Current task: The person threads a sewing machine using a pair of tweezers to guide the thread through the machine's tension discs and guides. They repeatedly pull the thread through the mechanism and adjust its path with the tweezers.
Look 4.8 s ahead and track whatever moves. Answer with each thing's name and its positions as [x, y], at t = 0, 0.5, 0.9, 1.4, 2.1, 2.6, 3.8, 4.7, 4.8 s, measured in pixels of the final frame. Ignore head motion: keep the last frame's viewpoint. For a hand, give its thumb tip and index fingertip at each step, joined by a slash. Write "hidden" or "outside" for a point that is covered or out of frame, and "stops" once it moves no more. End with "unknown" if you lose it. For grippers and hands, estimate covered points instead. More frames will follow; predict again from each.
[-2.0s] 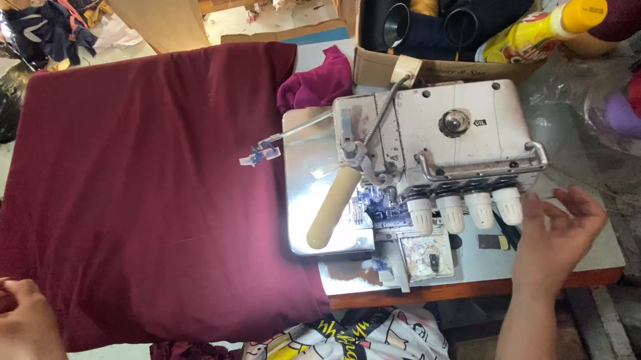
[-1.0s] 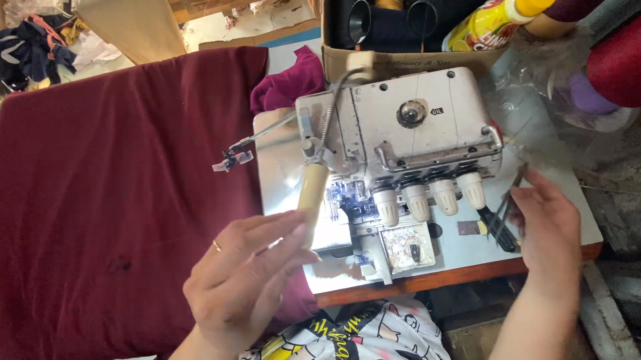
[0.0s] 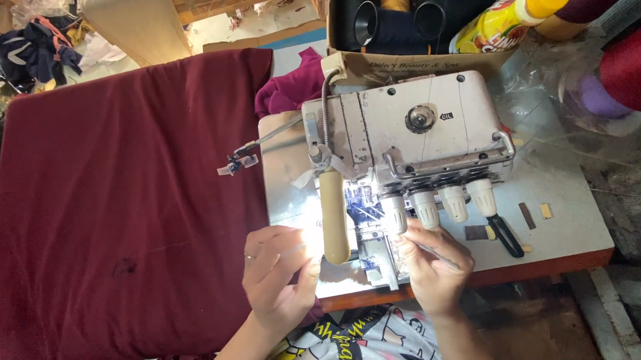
metal tweezers: [426, 248] [429, 248] [431, 245] [394, 224] [402, 275] [414, 249] [418, 239] [412, 268] [423, 276]
dark sewing thread: [190, 244] [190, 244] [201, 241] [191, 245] [178, 247] [177, 248] [175, 246] [177, 252] [173, 252]
left hand: [307, 252]/[312, 257] [321, 240]/[314, 244] [313, 231]/[317, 226] [311, 218]/[317, 225] [324, 214]/[328, 213] [321, 216]/[324, 218] [325, 210]/[323, 205] [315, 213]/[315, 202] [317, 210]/[316, 205]
right hand: [398, 239]/[406, 232] [414, 242]/[413, 235] [413, 240]/[418, 231] [399, 229]/[400, 213] [386, 274]/[390, 267] [410, 251]/[411, 244] [422, 242]/[426, 233] [403, 264]/[402, 260] [411, 268]/[411, 260]

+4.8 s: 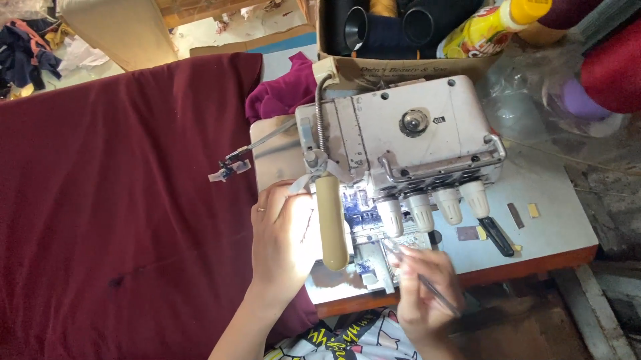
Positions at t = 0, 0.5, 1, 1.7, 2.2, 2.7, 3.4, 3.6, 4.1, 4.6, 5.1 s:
metal tweezers: [419, 277] [472, 272] [477, 270] [494, 266] [473, 265] [469, 267] [462, 269] [460, 269] [472, 270] [402, 276] [504, 301]
dark sewing thread: [165, 261] [159, 261] [175, 262] [177, 263] [149, 268] [213, 250] [180, 252] [180, 255] [247, 261] [265, 271] [237, 272]
left hand: [311, 214]/[311, 208] [226, 222]/[232, 224] [307, 235]/[317, 209] [305, 251]/[294, 258] [257, 241]/[273, 245] [176, 268]/[190, 258] [23, 305]/[32, 292] [95, 282]/[81, 292] [240, 261]/[250, 263] [246, 285]/[266, 296] [161, 319]/[175, 321]
right hand: [407, 269]/[406, 261] [467, 268]/[473, 259] [475, 265]/[484, 257] [501, 272]/[506, 261] [474, 263]/[478, 255] [471, 264]/[473, 256] [461, 264]/[464, 254] [459, 262]/[460, 254] [471, 263]/[475, 248] [400, 281]/[398, 270] [500, 307]/[512, 293]

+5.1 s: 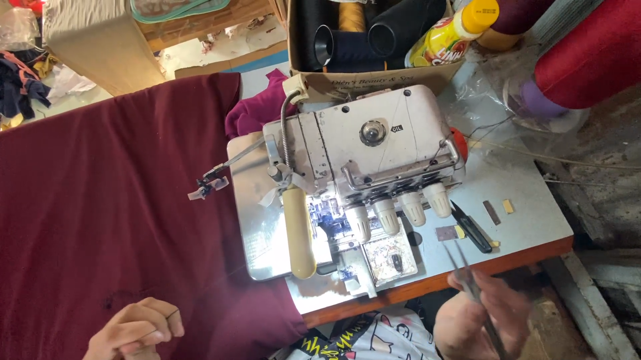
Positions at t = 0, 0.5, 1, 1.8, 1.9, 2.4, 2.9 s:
metal tweezers: [475, 297] [441, 272] [432, 270] [421, 268] [437, 264] [420, 272] [456, 279]
dark sewing thread: [220, 287] [224, 286] [227, 283] [241, 281] [225, 287] [227, 281] [222, 281]
left hand: [144, 339]/[159, 340] [162, 330]/[186, 340] [170, 324]/[193, 331] [199, 322]/[217, 324] [174, 328]/[192, 328] [184, 315]/[194, 328] [179, 320]/[170, 336]
right hand: [472, 303]/[481, 288] [430, 280]/[421, 266] [418, 284]/[428, 268] [407, 263]/[406, 255] [431, 259]/[430, 251] [402, 262]/[400, 248] [441, 266]/[444, 255]

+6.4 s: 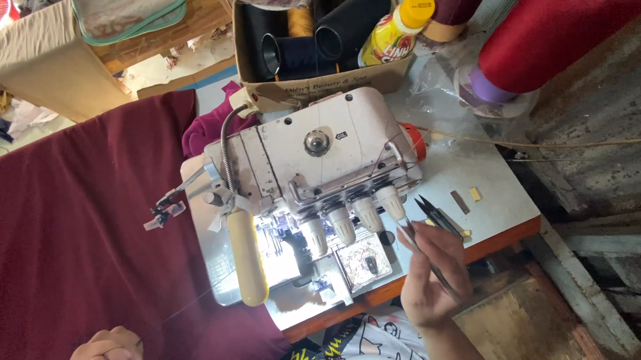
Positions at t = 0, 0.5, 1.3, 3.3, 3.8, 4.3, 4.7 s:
metal tweezers: [431, 264] [410, 270] [387, 277] [419, 277] [368, 294] [410, 267] [385, 282]
dark sewing thread: [187, 307] [189, 310] [191, 310] hidden hidden [151, 313] [100, 336]
left hand: [109, 331]/[126, 351] outside [124, 359]/outside unknown
right hand: [418, 250]/[417, 236] [407, 270]/[400, 266] [385, 287]/[371, 277] [412, 270]/[411, 256] [350, 281]/[345, 267] [408, 267]/[408, 254] [359, 268]/[360, 259]

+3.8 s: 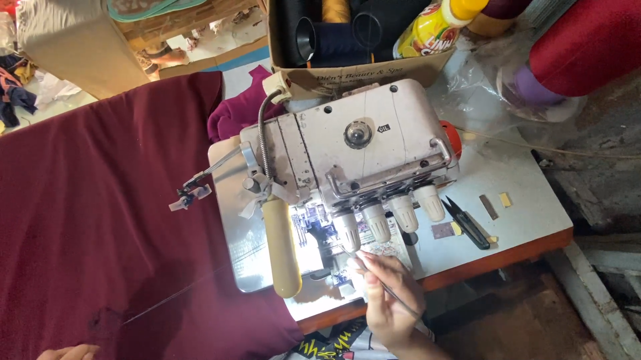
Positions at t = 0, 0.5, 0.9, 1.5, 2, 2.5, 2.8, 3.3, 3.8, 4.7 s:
metal tweezers: [391, 292] [434, 268] [408, 281] [378, 278] [403, 276] [384, 288] [379, 314] [361, 300] [353, 302] [434, 271]
dark sewing thread: hidden [165, 290] [123, 310] [218, 284] [219, 238] [226, 275] [207, 291] [107, 303] [262, 237] [263, 240]
right hand: [372, 277]/[368, 262] [432, 268]/[432, 254] [381, 264]/[383, 256] [363, 264]/[357, 256] [385, 265]/[382, 256] [371, 281]/[359, 278] [346, 298]/[343, 295] [337, 287]/[330, 284] [331, 290]/[327, 284] [417, 254]/[412, 240]

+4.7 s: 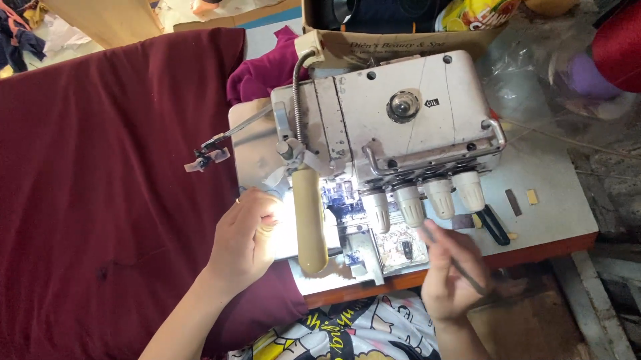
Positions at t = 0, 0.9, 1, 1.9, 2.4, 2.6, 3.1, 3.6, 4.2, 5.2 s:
metal tweezers: [454, 261] [412, 274] [413, 276] [395, 253] [398, 252] [398, 250] [397, 251] [401, 252] [402, 249] [489, 91]
dark sewing thread: [280, 212] [280, 211] [280, 211] [283, 215] [280, 219] [276, 218] [277, 218] [276, 215] [252, 216] [286, 257]
left hand: [267, 210]/[273, 220] [267, 211]/[272, 223] [268, 211]/[274, 223] [275, 219]/[283, 215] [267, 223]/[276, 222] [261, 215]/[266, 229] [275, 223]/[267, 218] [267, 218]/[268, 220] [213, 237]/[208, 256] [273, 250]/[270, 263]
right hand: [437, 243]/[434, 228] [388, 258]/[388, 249] [391, 259]/[392, 250] [384, 253]/[383, 243] [393, 253]/[388, 241] [392, 252]/[388, 241] [389, 253]/[388, 243] [398, 254]/[395, 244] [397, 250]/[394, 241] [478, 90]/[464, 111]

